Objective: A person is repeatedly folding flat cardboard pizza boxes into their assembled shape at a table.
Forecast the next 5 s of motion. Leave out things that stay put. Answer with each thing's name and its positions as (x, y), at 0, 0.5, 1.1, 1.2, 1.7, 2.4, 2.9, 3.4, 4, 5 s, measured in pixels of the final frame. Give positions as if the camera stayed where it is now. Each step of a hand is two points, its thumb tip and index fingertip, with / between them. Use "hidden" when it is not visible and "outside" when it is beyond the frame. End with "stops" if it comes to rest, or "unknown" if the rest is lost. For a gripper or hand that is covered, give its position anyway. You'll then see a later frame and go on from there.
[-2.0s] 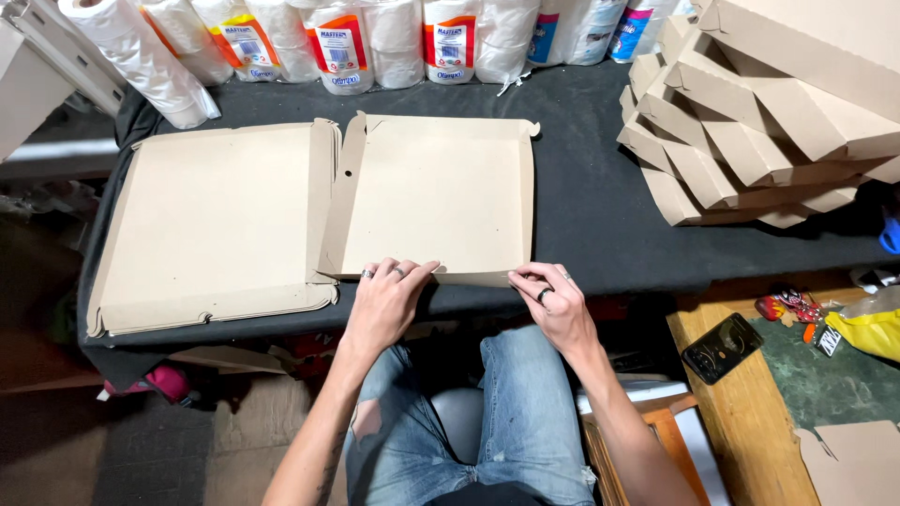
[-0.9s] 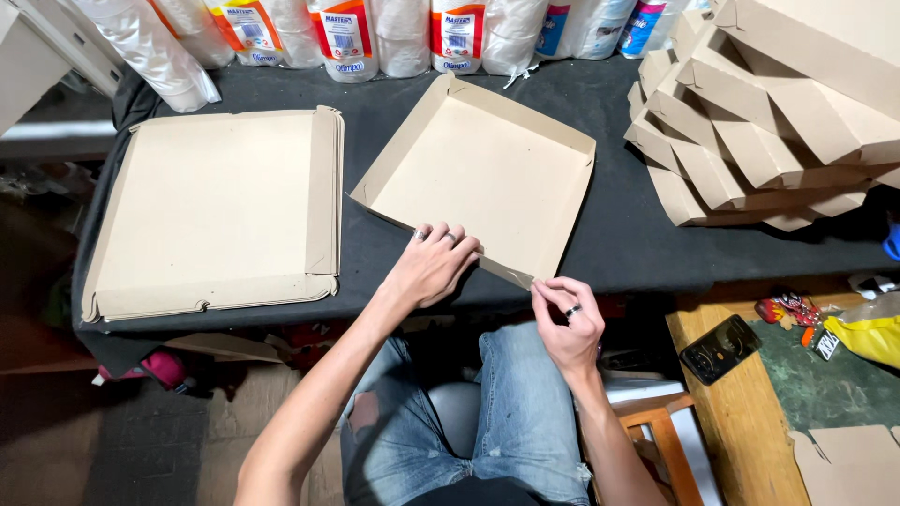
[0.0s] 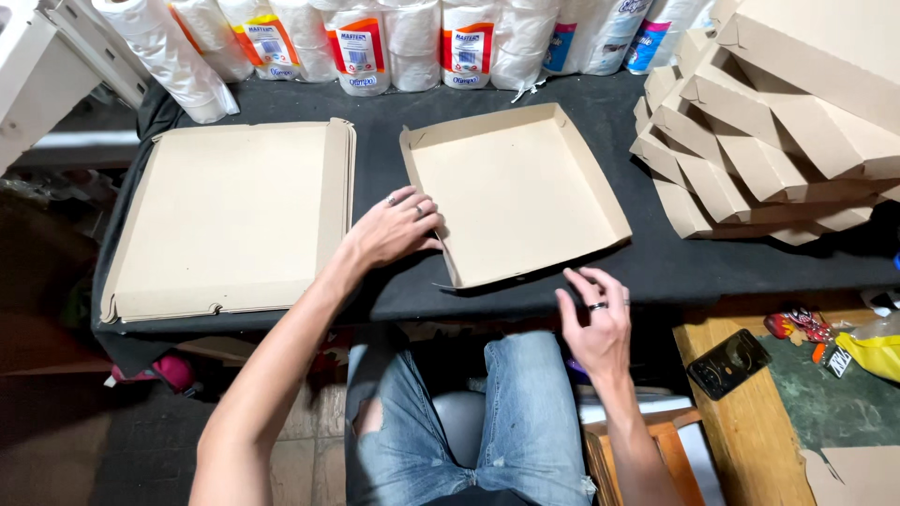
brown cardboard pizza box tray with round hole: (513, 194) (494, 189) (508, 191) (510, 191) (504, 191) (504, 187) (599, 281) (882, 229) outside outside
left hand: (448, 247)/(436, 223) (496, 268)/(478, 258) (385, 205)/(417, 201) (397, 208)/(416, 208) (496, 274)/(475, 253) (511, 288)/(511, 264) (607, 402)/(617, 406) (485, 363)/(456, 253) (515, 409)/(525, 390) (457, 385)/(464, 369)
right hand: (567, 286)/(572, 266) (544, 293)/(549, 293) (577, 282)/(578, 278) (588, 280)/(588, 268) (518, 303)/(524, 293) (535, 300)/(546, 278) (552, 384)/(545, 373) (656, 379)/(677, 329) outside outside

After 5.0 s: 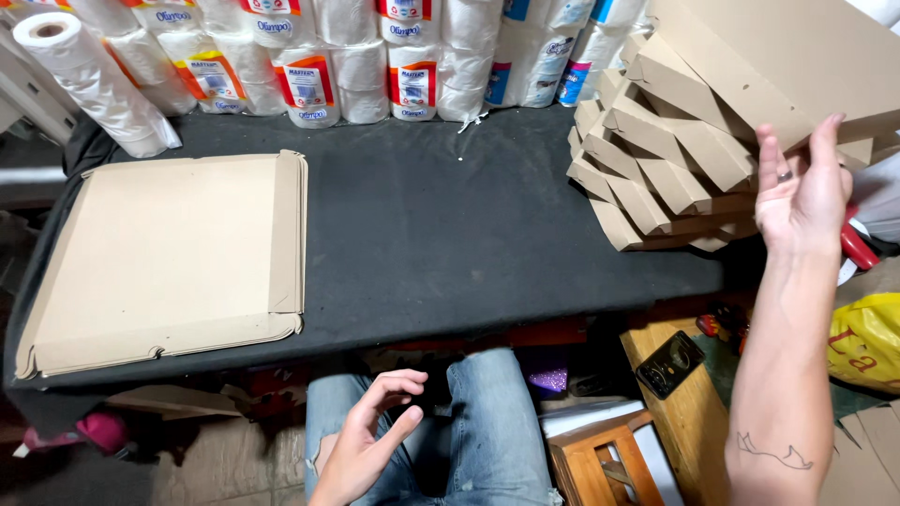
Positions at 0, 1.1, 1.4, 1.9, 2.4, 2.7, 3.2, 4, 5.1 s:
brown cardboard pizza box tray with round hole: (787, 56) hidden hidden hidden hidden (730, 88) stops
brown cardboard pizza box tray with edge notches: (172, 257) (166, 261) (169, 260) (150, 234) (131, 161) (355, 206) (398, 237) (397, 227) (438, 224)
left hand: (416, 409)/(423, 392) (280, 338)/(275, 325) (277, 326)/(282, 327) (135, 278)/(151, 256) (167, 258)/(184, 254) (345, 285)/(332, 280) (384, 348)/(353, 340) (386, 295)/(382, 297) (441, 295)/(430, 293)
right hand: (834, 115)/(812, 127) (458, 417)/(459, 417) (457, 416)/(459, 418) (456, 415)/(456, 415) (457, 413)/(458, 413) (458, 415)/(459, 414) (479, 392)/(479, 389) (489, 296)/(481, 293) (482, 318)/(488, 319)

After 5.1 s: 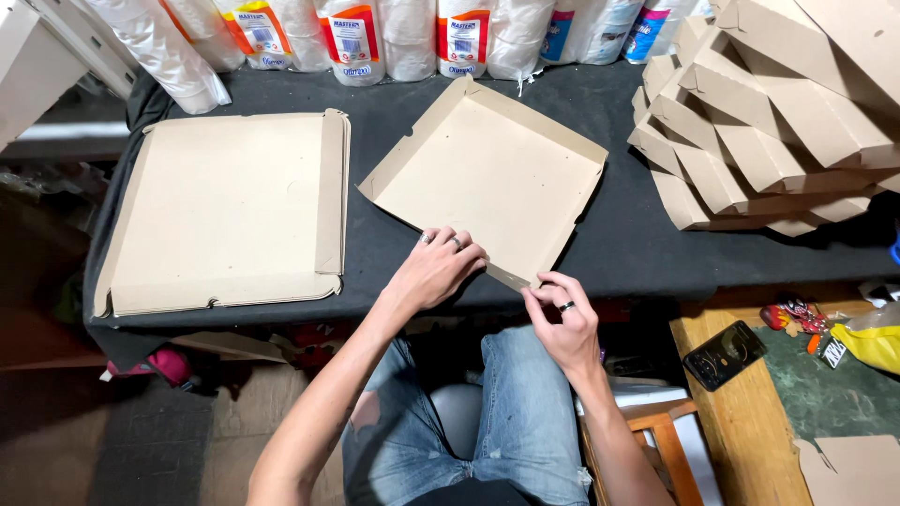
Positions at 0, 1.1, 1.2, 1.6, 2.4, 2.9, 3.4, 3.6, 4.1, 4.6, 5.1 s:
brown cardboard pizza box tray with edge notches: (487, 188) (501, 191) (496, 188) (493, 187) (513, 185) (496, 182) (499, 204) (548, 277) (837, 328) outside outside
left hand: (485, 264)/(473, 261) (497, 274)/(477, 256) (500, 270)/(481, 258) (491, 260)/(480, 256) (484, 268)/(467, 238) (504, 268)/(483, 254) (538, 309)/(555, 299) (603, 391)/(617, 377) (578, 425)/(595, 377) (563, 449)/(575, 416) (486, 425)/(494, 396)
right hand: (526, 290)/(533, 292) (516, 300)/(520, 300) (533, 294)/(537, 291) (534, 284)/(531, 279) (524, 298)/(538, 274) (540, 279)/(540, 273) (546, 342)/(559, 323) (561, 389)/(579, 368) (676, 413)/(705, 375) outside outside

